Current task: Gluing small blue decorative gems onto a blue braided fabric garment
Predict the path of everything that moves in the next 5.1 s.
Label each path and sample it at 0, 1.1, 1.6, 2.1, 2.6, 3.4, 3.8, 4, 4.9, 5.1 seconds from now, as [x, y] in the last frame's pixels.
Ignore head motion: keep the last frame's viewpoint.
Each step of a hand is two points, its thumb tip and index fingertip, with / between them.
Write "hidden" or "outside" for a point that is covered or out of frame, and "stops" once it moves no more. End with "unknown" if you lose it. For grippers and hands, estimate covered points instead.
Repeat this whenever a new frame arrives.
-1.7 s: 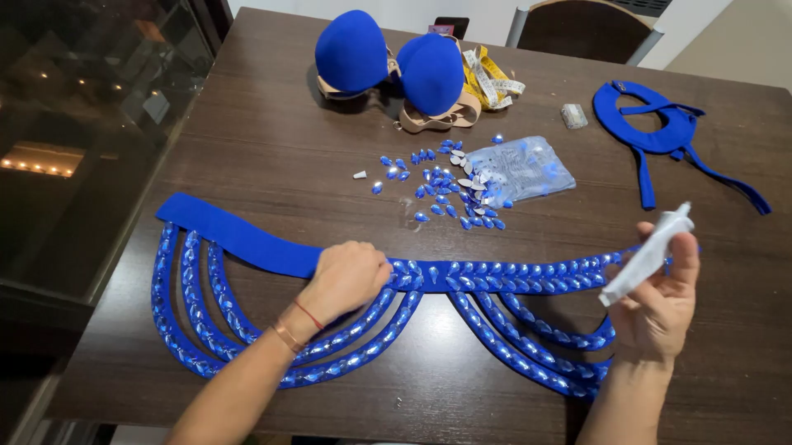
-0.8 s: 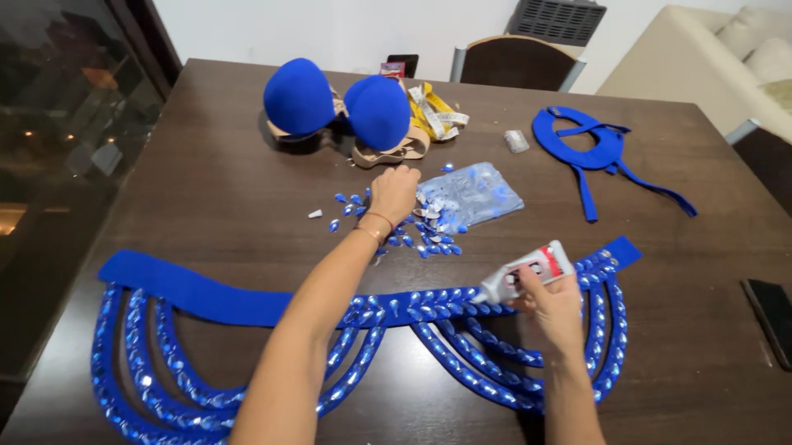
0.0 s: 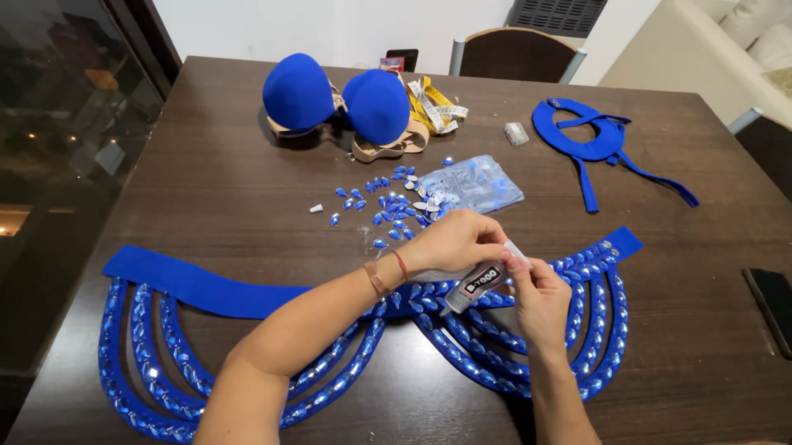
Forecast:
B-7000 glue tube: [483, 279] [468, 274] [475, 266] [491, 261] [515, 259] [556, 281] [527, 275] [487, 307] [473, 313] [478, 313]
small blue teardrop gem: hidden hidden hidden hidden hidden hidden [421, 283] [431, 316] [426, 320] [425, 321]
left hand: [509, 255]/[506, 250] [480, 257]/[478, 255] [490, 258]/[483, 257] [440, 173]/[444, 177] [410, 184]/[409, 182] [414, 174]/[413, 173] [411, 282]/[415, 276] [422, 314]/[431, 306] [429, 331]/[431, 317] [427, 330]/[427, 316]
right hand: [515, 255]/[510, 257] [479, 263]/[487, 268] [470, 258]/[468, 271] [493, 252]/[475, 249] [526, 247]/[517, 246] [603, 257]/[571, 276] [567, 240]/[542, 269] [516, 249]/[502, 291] [499, 253]/[483, 303] [506, 254]/[490, 304]

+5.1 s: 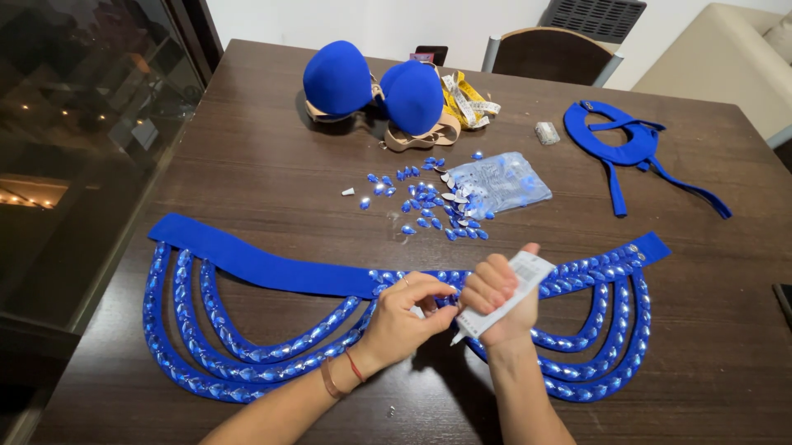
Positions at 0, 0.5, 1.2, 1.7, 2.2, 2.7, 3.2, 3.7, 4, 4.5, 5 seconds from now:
B-7000 glue tube: [505, 294] [543, 296] [538, 304] [541, 303] [542, 305] [551, 304] [519, 238] [532, 242] stops
small blue teardrop gem: [450, 300] [456, 305] [456, 305] [456, 307] [455, 305] [452, 302] [378, 243] [409, 269] [422, 279] [428, 276] [433, 279]
left hand: [452, 310]/[453, 295] [459, 318]/[462, 300] [459, 318]/[461, 300] [460, 320]/[463, 302] [457, 318]/[460, 300] [454, 315]/[457, 297] [376, 247]/[379, 239] [405, 269]/[410, 263] [434, 288]/[431, 266] [419, 287]/[417, 255] [420, 289]/[426, 286]
right hand: [534, 241]/[516, 288] [601, 268]/[557, 299] [607, 275]/[549, 311] [613, 277]/[551, 310] [616, 280]/[555, 314] [624, 281]/[562, 309] [515, 224]/[535, 234] [427, 283]/[428, 263] [425, 291]/[441, 257] [435, 282]/[468, 245] [436, 284]/[445, 256]

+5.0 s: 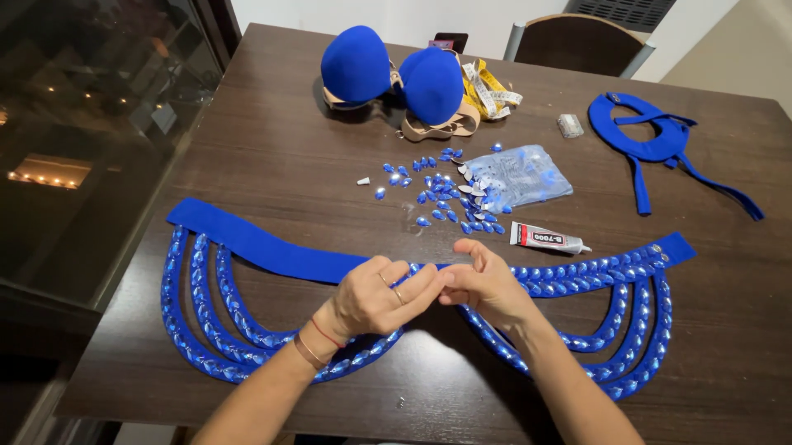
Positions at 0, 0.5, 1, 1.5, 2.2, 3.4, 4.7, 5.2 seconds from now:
small blue teardrop gem: [444, 274] [374, 279] stops
left hand: [431, 284]/[438, 282] [379, 285]/[375, 273] [380, 290]/[371, 277] [378, 289]/[369, 280] [375, 282]/[374, 279] [376, 281]/[375, 281] unknown
right hand: [447, 279]/[457, 250] [462, 251]/[479, 234] [454, 276]/[472, 249] [398, 293]/[380, 277] [400, 294]/[387, 278] [454, 289]/[445, 262] [559, 258]/[566, 251] [510, 257]/[515, 244]

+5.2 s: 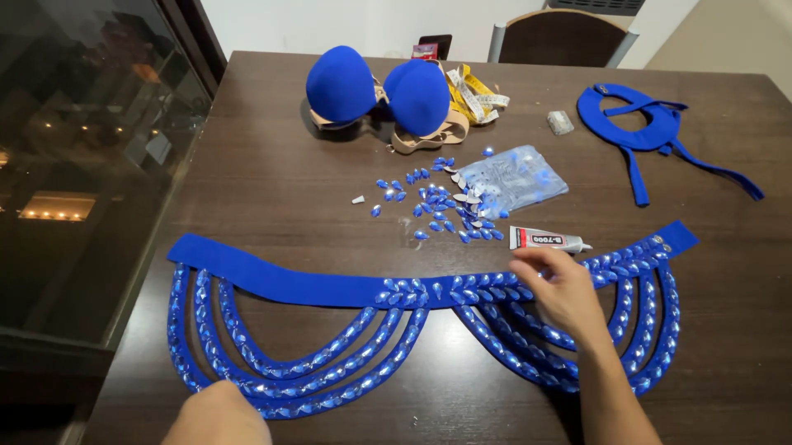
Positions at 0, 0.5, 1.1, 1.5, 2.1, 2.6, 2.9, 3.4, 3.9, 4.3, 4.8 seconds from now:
B-7000 glue tube: [548, 241] [548, 241] [548, 241] [548, 241] [573, 226] [530, 254] [539, 282] [532, 286] stops
small blue teardrop gem: hidden hidden [467, 270] [456, 269] [447, 275] [449, 289] [464, 303] stops
right hand: [512, 266]/[516, 252] [468, 201]/[464, 204] [471, 276]/[475, 267] [539, 256]/[533, 222] [542, 234]/[557, 206] [566, 226]/[535, 226] [603, 250]/[549, 276] [597, 258]/[535, 283] [598, 258]/[534, 286] [599, 258]/[532, 291] [605, 258]/[537, 290]

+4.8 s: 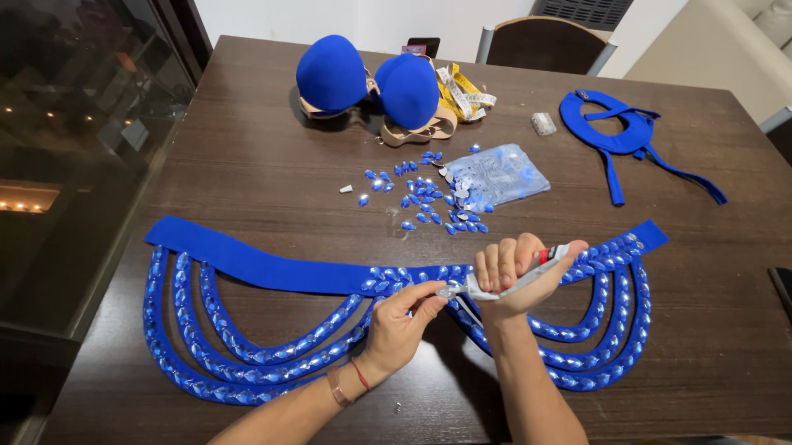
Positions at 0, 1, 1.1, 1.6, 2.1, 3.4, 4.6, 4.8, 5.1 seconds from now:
B-7000 glue tube: [515, 274] [503, 210] [499, 216] [514, 218] stops
small blue teardrop gem: [445, 292] [407, 248] [385, 231] [393, 238] [407, 245] [405, 241] [422, 229] [412, 235] [401, 237]
left hand: [441, 301]/[443, 286] [402, 255]/[401, 244] [382, 237]/[382, 228] [386, 239]/[390, 234] [404, 250]/[404, 238] [400, 245]/[406, 234] [422, 246]/[429, 176] [414, 248]/[419, 185] [407, 251]/[410, 197]
right hand: [582, 247]/[518, 277] [505, 197]/[510, 210] [488, 211]/[508, 219] [441, 234]/[452, 210] [404, 251]/[409, 236] [402, 253]/[406, 240] [431, 242]/[426, 229] [421, 247]/[417, 234] [413, 247]/[412, 237]

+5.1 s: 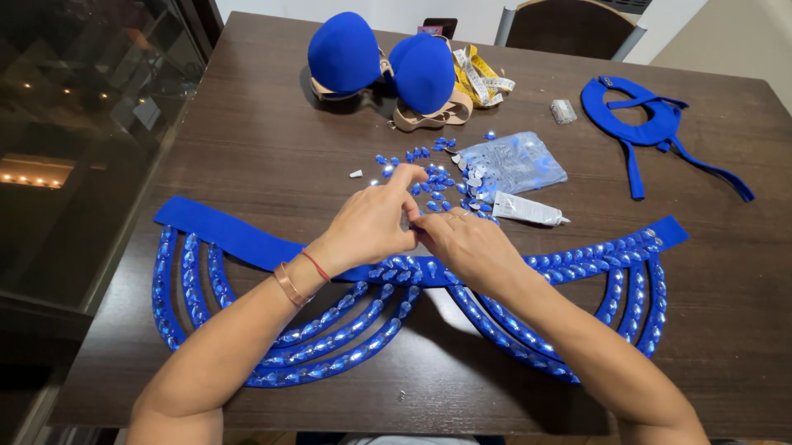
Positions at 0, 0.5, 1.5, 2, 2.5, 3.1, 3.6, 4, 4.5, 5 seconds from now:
small blue teardrop gem: [412, 224] [384, 248] [370, 257] [368, 254] [368, 254] [367, 250] [369, 254] stops
left hand: [417, 239]/[422, 183] [380, 255]/[388, 235] [368, 265]/[375, 256] [365, 264]/[375, 253] [369, 262]/[376, 253] [369, 261]/[372, 250] [371, 261]/[368, 258] [366, 254]/[364, 246] [339, 267]/[345, 239] [329, 267]/[340, 241]
right hand: [423, 235]/[423, 225] [427, 264]/[439, 239] [457, 302]/[477, 274] [459, 300]/[479, 272] [459, 299]/[478, 272] [458, 300]/[478, 272] [457, 301]/[477, 272] [460, 298]/[470, 276] [379, 349]/[396, 266] [362, 345]/[378, 263]

